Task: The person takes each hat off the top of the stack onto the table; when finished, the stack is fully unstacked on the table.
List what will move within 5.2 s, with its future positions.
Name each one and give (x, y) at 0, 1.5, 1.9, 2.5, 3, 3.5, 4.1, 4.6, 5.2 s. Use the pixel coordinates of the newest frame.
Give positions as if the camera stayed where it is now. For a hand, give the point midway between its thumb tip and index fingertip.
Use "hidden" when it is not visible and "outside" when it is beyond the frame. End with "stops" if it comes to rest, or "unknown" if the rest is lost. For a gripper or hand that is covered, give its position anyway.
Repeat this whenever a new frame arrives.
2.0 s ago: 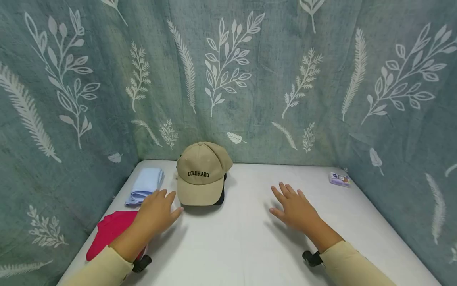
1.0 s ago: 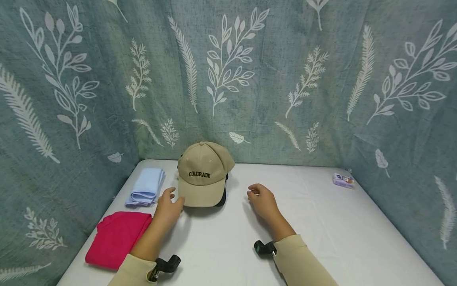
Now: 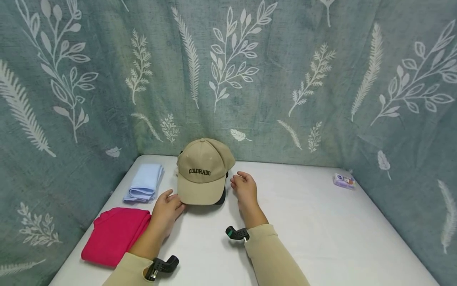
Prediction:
khaki Colorado cap: (204, 171) (211, 173) (220, 175) (237, 175) (252, 174) (259, 174) (261, 178) (258, 180) (255, 182)
left hand: (183, 191) (192, 189) (200, 190) (216, 190) (230, 188) (236, 187) (239, 194) (242, 198) (243, 200)
right hand: (240, 172) (239, 172) (249, 174) (266, 176) (280, 176) (286, 177) (288, 180) (283, 183) (280, 184)

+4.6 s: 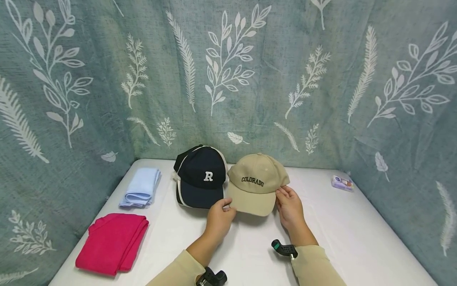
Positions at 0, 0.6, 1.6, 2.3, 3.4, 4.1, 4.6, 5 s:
left hand: (239, 201) (240, 204) (240, 208) (242, 210) (242, 217) (215, 202) (191, 190) (180, 190)
right hand: (281, 185) (277, 187) (278, 189) (278, 188) (282, 188) (272, 186) (255, 178) (247, 174)

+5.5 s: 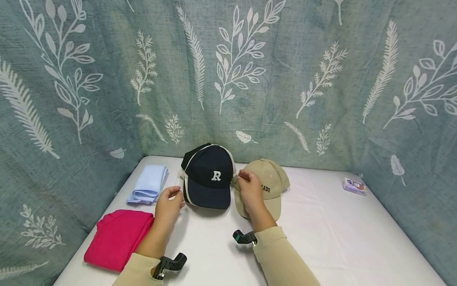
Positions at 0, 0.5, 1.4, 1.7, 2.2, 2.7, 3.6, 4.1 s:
navy cap with white R: (210, 176) (210, 177) (208, 178) (213, 177) (224, 175) (239, 177) (259, 183) (271, 184)
left hand: (188, 189) (192, 190) (196, 191) (199, 191) (211, 191) (225, 193) (243, 196) (254, 197)
right hand: (244, 173) (237, 171) (233, 176) (237, 175) (251, 172) (266, 173) (286, 180) (298, 181)

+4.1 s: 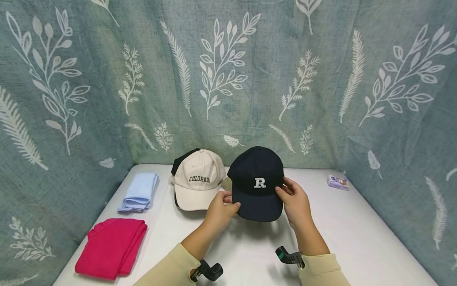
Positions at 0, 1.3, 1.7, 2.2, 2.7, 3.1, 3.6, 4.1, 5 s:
navy cap with white R: (257, 184) (282, 181) (292, 181) (301, 187) (299, 192) stops
left hand: (242, 196) (266, 194) (275, 193) (284, 198) (286, 207) (288, 209) (287, 208) (286, 208) (282, 209)
right hand: (282, 180) (308, 178) (317, 177) (325, 186) (323, 192) (322, 195) (321, 198) (320, 199) (316, 193)

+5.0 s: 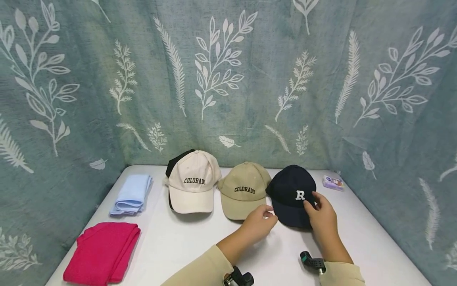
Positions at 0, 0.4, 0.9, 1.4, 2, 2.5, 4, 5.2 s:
left hand: (278, 211) (271, 214) (252, 212) (237, 212) (220, 207) (206, 205) (178, 201) (179, 200)
right hand: (312, 194) (300, 192) (275, 198) (264, 199) (250, 196) (241, 193) (221, 184) (216, 185)

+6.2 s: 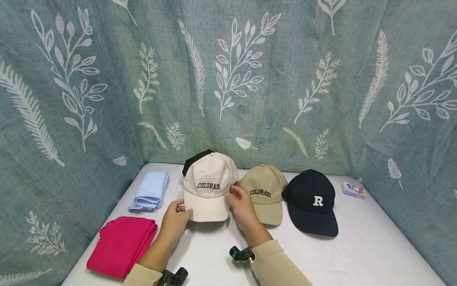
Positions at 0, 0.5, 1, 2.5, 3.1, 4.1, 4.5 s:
cream Colorado cap: (208, 187) (209, 188) (213, 190) (235, 204) (242, 208) (260, 213) (273, 216)
left hand: (195, 202) (195, 205) (199, 205) (221, 218) (226, 221) (242, 224) (254, 228)
right hand: (233, 188) (234, 190) (238, 191) (266, 195) (272, 198) (290, 203) (304, 206)

